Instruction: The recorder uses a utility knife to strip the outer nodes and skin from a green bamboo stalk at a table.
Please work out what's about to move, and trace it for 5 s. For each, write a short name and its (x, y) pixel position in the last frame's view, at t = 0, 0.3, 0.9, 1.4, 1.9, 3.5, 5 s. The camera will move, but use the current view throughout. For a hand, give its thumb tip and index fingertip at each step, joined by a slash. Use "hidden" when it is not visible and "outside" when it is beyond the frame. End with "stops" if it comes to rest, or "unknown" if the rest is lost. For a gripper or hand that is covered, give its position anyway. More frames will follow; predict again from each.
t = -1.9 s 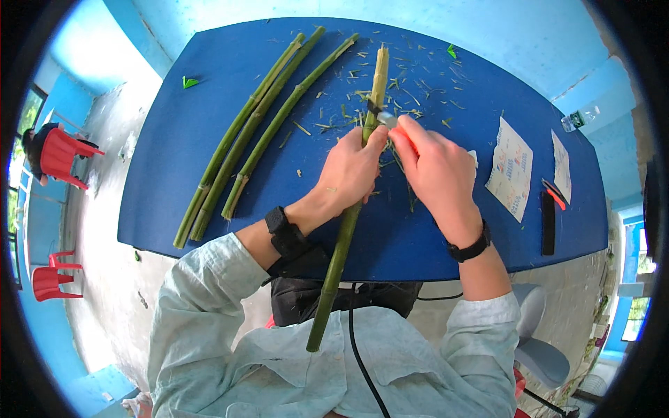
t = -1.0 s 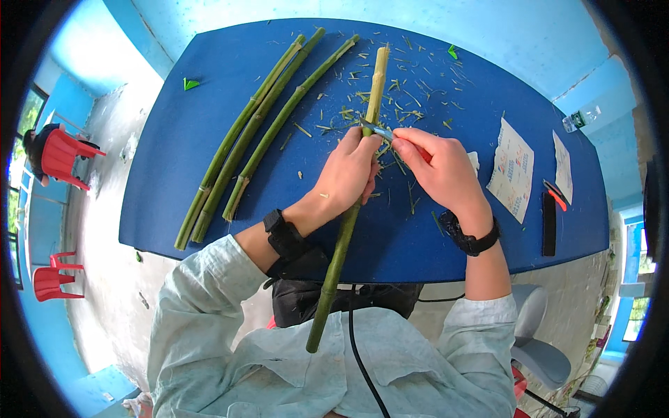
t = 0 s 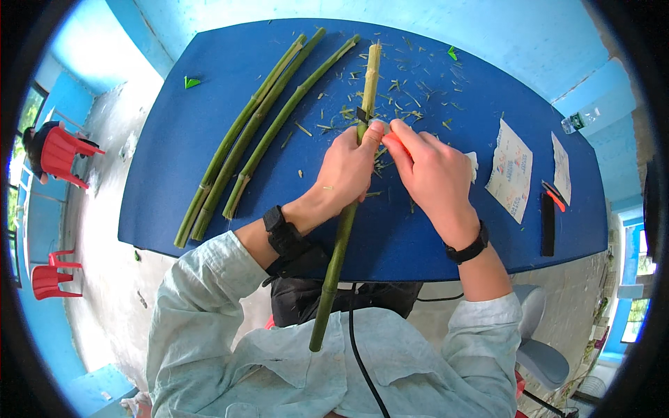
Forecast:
orange utility knife: (392, 137) (399, 137) (393, 131) (412, 115) (401, 136) (421, 110) (437, 116)
left hand: (379, 121)/(369, 155) (375, 124)/(372, 156) (377, 117)/(374, 153) (387, 129)/(375, 162) (386, 130)/(373, 157) (396, 135)/(373, 177) (386, 133)/(380, 155)
right hand: (388, 140)/(398, 136) (392, 139)/(393, 130) (387, 135)/(400, 129) (406, 120)/(410, 112) (396, 141)/(396, 130) (414, 112)/(418, 105) (414, 113)/(428, 120)

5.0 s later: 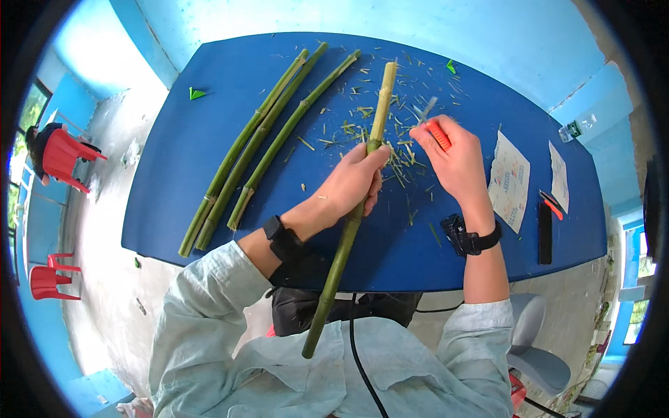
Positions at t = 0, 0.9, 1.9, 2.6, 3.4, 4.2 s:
partly peeled green bamboo stalk: (353, 217) (352, 219) (359, 220) (355, 233) (356, 225) (361, 222)
orange utility knife: (434, 130) (403, 140) (411, 153) (413, 160) (406, 151) (402, 158)
left hand: (384, 147)/(379, 169) (375, 147)/(375, 165) (388, 150)/(385, 166) (396, 156)/(379, 181) (388, 147)/(378, 172) (389, 145)/(378, 168)
right hand: (411, 127)/(425, 134) (394, 141)/(408, 143) (401, 156)/(403, 154) (405, 161)/(407, 160) (398, 155)/(402, 150) (392, 163)/(402, 164)

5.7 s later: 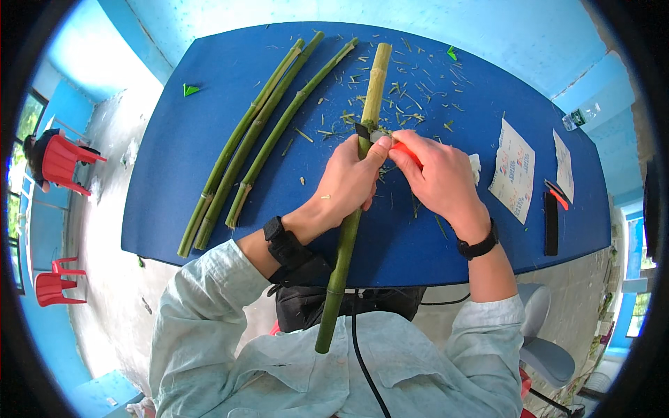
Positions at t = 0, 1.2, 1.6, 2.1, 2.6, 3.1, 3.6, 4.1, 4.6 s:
orange utility knife: (398, 146) (397, 146) (401, 148) (402, 149) (400, 149) (394, 144) (394, 132) (401, 144) (395, 144)
left hand: (387, 136)/(374, 162) (389, 135)/(380, 159) (387, 136)/(376, 158) (389, 137)/(375, 159) (385, 141)/(372, 166) (380, 133)/(374, 160) (379, 124)/(375, 152) (389, 133)/(377, 155) (382, 130)/(373, 157)
right hand: (392, 150)/(397, 143) (394, 152)/(395, 148) (397, 155)/(399, 150) (401, 154)/(401, 150) (397, 156)/(399, 152) (391, 154)/(392, 140) (390, 140)/(393, 129) (398, 149)/(396, 143) (391, 149)/(393, 140)

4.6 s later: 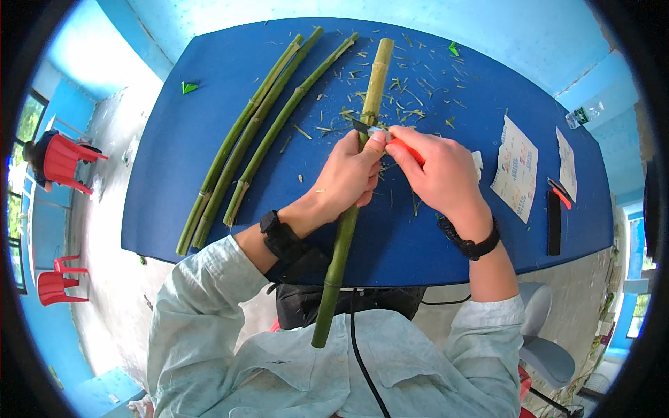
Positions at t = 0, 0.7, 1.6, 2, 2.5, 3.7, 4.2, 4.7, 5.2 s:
partly peeled green bamboo stalk: (349, 211) (352, 208) (350, 205) (352, 208) (351, 204) (357, 208) (353, 211) (355, 211) (362, 207)
left hand: (382, 126)/(372, 154) (372, 117)/(371, 147) (385, 126)/(377, 149) (390, 131)/(380, 156) (391, 131)/(375, 150) (384, 127)/(376, 155) (375, 129)/(370, 155) (375, 126)/(370, 155) (366, 118)/(372, 148)

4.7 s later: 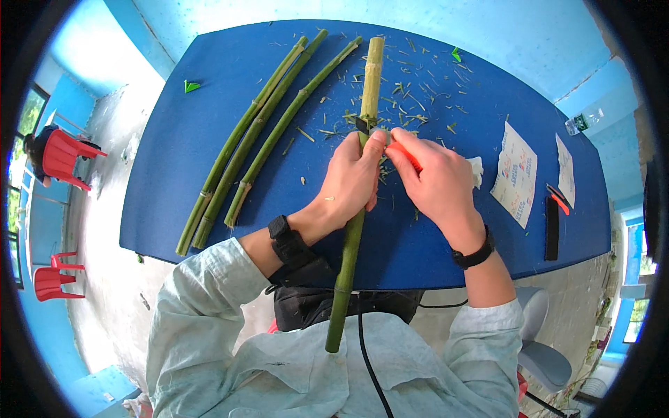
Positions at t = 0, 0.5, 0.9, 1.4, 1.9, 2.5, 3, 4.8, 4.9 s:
partly peeled green bamboo stalk: (356, 214) (364, 211) (368, 208) (352, 208) (350, 213) (352, 212) (354, 210) (373, 211) (375, 211)
orange utility knife: (394, 145) (387, 144) (393, 134) (402, 144) (396, 147) (390, 143) (401, 144) (376, 143) (376, 143)
left hand: (378, 130)/(372, 159) (370, 122)/(374, 152) (372, 118)/(374, 145) (389, 132)/(373, 152) (384, 133)/(372, 158) (380, 123)/(369, 156) (384, 130)/(374, 156) (358, 120)/(370, 144) (359, 120)/(371, 145)
right hand: (390, 151)/(394, 132) (385, 149)/(392, 137) (388, 141)/(392, 126) (398, 151)/(397, 140) (392, 152)/(396, 136) (388, 149)/(393, 134) (395, 149)/(395, 141) (380, 154)/(381, 133) (380, 154)/(383, 133)

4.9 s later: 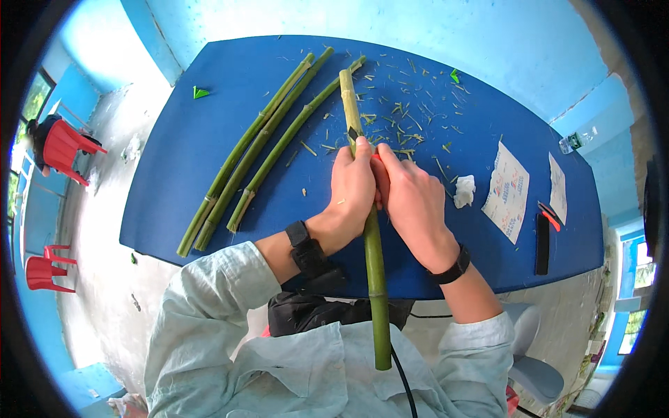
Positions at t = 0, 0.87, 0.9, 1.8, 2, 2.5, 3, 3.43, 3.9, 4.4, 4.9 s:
partly peeled green bamboo stalk: (371, 224) (356, 222) (356, 222) (361, 217) (363, 220) stops
orange utility knife: (375, 159) (399, 156) (400, 156) (410, 154) (416, 158) (417, 159) (415, 161) (404, 158) (409, 156) stops
left hand: (360, 136)/(371, 161) (387, 150)/(375, 173) (387, 150)/(375, 172) (388, 151)/(383, 165) (396, 152)/(386, 169) (398, 153)/(389, 172) (399, 151)/(385, 177) (388, 149)/(378, 176) (390, 147)/(380, 172) stops
right hand: (379, 170)/(382, 149) (396, 162)/(401, 149) (395, 161)/(402, 149) (407, 160)/(408, 152) (416, 160)/(414, 157) (416, 162)/(415, 157) (414, 164)/(413, 158) (401, 164)/(405, 154) (406, 160)/(406, 153) stops

